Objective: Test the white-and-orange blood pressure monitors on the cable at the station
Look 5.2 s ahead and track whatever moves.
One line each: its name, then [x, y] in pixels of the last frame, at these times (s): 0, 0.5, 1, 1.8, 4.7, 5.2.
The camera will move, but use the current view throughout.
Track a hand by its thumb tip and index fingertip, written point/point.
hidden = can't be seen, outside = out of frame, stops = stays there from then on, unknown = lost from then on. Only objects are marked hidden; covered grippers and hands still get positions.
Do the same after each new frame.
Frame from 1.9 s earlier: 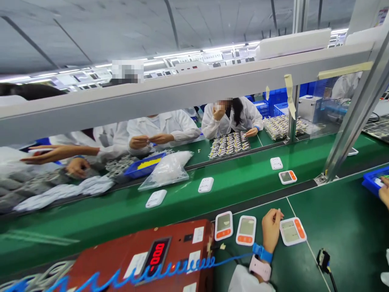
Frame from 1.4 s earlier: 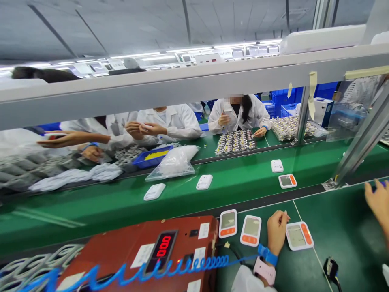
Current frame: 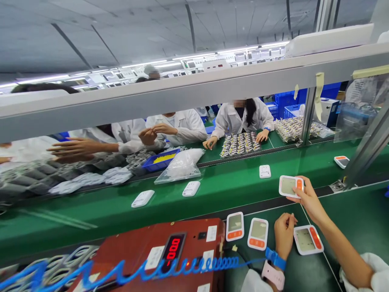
white-and-orange blood pressure monitor: [291, 187] [304, 192] [305, 193] [304, 196] hidden hidden
right hand: [294, 185]/[296, 178] [308, 191]/[304, 177] [311, 193]/[306, 180] [309, 194]/[302, 182] [288, 217]/[271, 222] unknown

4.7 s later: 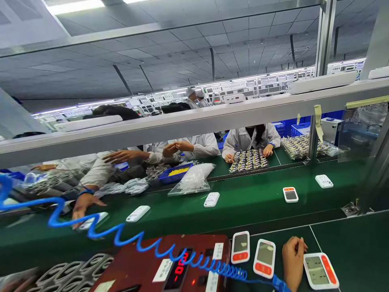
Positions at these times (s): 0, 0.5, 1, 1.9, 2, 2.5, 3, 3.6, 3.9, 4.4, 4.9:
white-and-orange blood pressure monitor: [291, 195] [291, 195] [274, 198] [307, 209] [320, 209] [305, 206] [310, 207] [308, 206] [308, 208] stops

